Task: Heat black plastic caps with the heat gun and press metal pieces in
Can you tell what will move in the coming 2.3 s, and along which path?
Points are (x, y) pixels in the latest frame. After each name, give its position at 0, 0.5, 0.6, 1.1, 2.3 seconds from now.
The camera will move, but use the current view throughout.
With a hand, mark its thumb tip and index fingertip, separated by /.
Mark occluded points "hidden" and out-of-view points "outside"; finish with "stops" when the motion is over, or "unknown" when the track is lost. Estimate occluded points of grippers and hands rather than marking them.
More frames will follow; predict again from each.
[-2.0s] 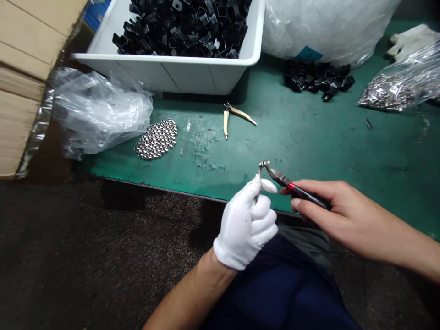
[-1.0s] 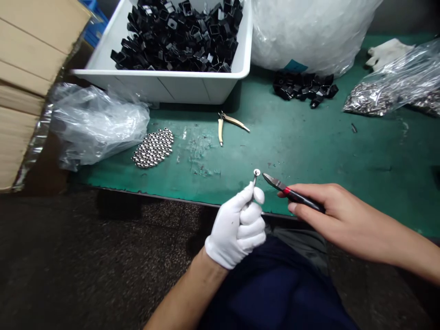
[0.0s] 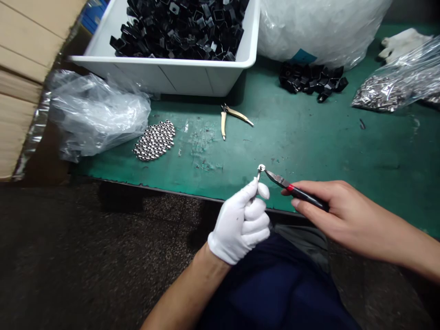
red and black cutting pliers: (292, 190) (304, 172) (319, 159) (317, 171) (301, 182)
metal hex key: (256, 185) (260, 187) (262, 188) (274, 194) (279, 201)
small metal insert: (261, 168) (265, 170) (267, 171) (281, 179) (291, 191)
left hand: (253, 183)/(264, 195) (256, 187)/(265, 197) (258, 189)/(266, 199) (269, 195)/(279, 206) (279, 202)/(276, 217)
right hand: (296, 203)/(302, 214) (296, 188)/(295, 184) (298, 179)/(298, 172) (293, 187)/(291, 173) (309, 193)/(292, 182)

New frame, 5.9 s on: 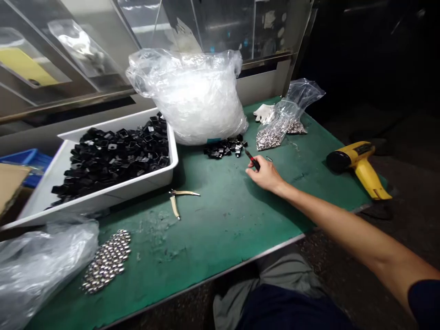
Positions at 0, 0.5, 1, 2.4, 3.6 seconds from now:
red and black cutting pliers: (254, 161) (243, 147) (249, 167) (240, 255) (241, 251)
metal hex key: hidden hidden (193, 242) (203, 240) (214, 240)
black plastic cap: hidden hidden (236, 175) (216, 235) (221, 235)
right hand: (247, 167)/(250, 163) (239, 152)/(244, 147) (237, 178)/(241, 173) (243, 268)/(236, 272) (242, 259)/(245, 267)

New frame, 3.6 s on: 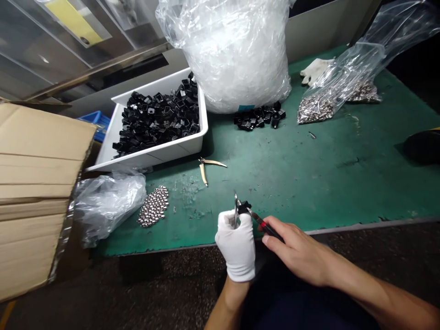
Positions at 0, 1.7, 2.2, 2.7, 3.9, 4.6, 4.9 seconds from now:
red and black cutting pliers: (264, 226) (250, 173) (234, 149) (234, 148) (236, 152) stops
metal hex key: (236, 209) (229, 152) stops
black plastic cap: (244, 207) (254, 151) (233, 129) (234, 136) (246, 141) (245, 147) (244, 146)
yellow heat gun: (424, 148) (424, 148) (417, 142) (408, 135) (337, 154) stops
left hand: (241, 212)/(240, 217) (261, 168)/(257, 173) (243, 142)/(245, 148) (246, 145)/(248, 151) (245, 165)/(248, 172) (240, 170)/(246, 179) (239, 170)/(245, 179)
right hand: (265, 234)/(267, 241) (315, 177)/(323, 160) unknown

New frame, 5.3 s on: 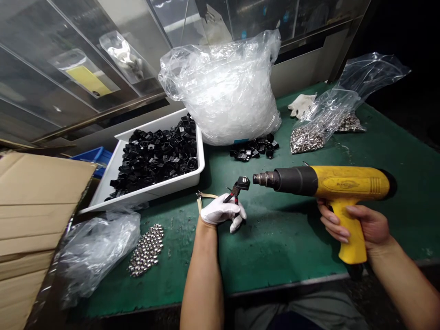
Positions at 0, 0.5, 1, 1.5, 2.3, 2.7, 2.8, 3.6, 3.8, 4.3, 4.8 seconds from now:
red and black cutting pliers: (234, 193) (235, 193) (236, 193) (235, 193) (236, 194) (236, 193) (236, 193) (236, 192) (239, 192) (253, 197) (251, 196)
black plastic cap: (243, 183) (244, 183) (245, 183) (245, 183) (246, 182) (246, 182) (246, 182) (247, 179) (250, 181) (269, 190) (265, 188)
yellow heat gun: (336, 184) (336, 184) (336, 184) (337, 184) (336, 184) (336, 184) (336, 184) (343, 184) (358, 188) (380, 191) (379, 190)
left hand: (239, 210)/(246, 217) (240, 210)/(246, 217) (240, 210)/(246, 217) (241, 210)/(246, 217) (241, 210)/(246, 217) (241, 210)/(246, 217) (241, 210)/(246, 217) (242, 207)/(247, 216) (246, 207)/(249, 216) (261, 211)/(258, 221) (260, 211)/(257, 220)
right hand: (349, 210)/(322, 203) (349, 211)/(323, 204) (349, 210)/(323, 203) (349, 210)/(323, 203) (349, 210)/(323, 203) (350, 210)/(323, 204) (350, 210)/(323, 204) (356, 210)/(328, 203) (367, 215)/(338, 208) (386, 220)/(357, 213) (387, 217)/(356, 210)

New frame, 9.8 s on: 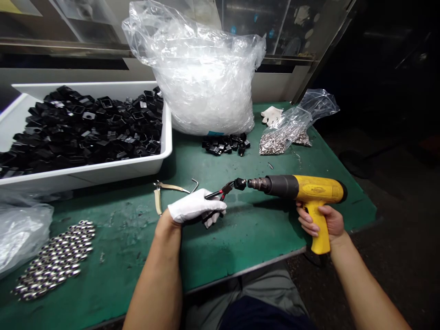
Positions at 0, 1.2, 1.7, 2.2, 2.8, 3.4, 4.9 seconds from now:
red and black cutting pliers: (221, 192) (221, 190) (216, 191) (194, 219) (193, 220) (195, 221) (198, 222)
black plastic cap: (240, 183) (238, 182) (229, 177) (197, 195) (196, 198) (200, 200) (205, 201)
yellow heat gun: (309, 190) (308, 189) (312, 193) (297, 209) (290, 209) stops
left hand: (227, 206)/(222, 216) (227, 204)/(223, 214) (226, 200)/(221, 210) (204, 214)/(204, 218) (203, 216)/(203, 219) (203, 218)/(204, 220) (206, 218)/(206, 216)
right hand: (319, 209)/(301, 205) (319, 209)/(300, 205) (317, 213)/(302, 205) (301, 230)/(284, 221) (295, 233)/(277, 226) stops

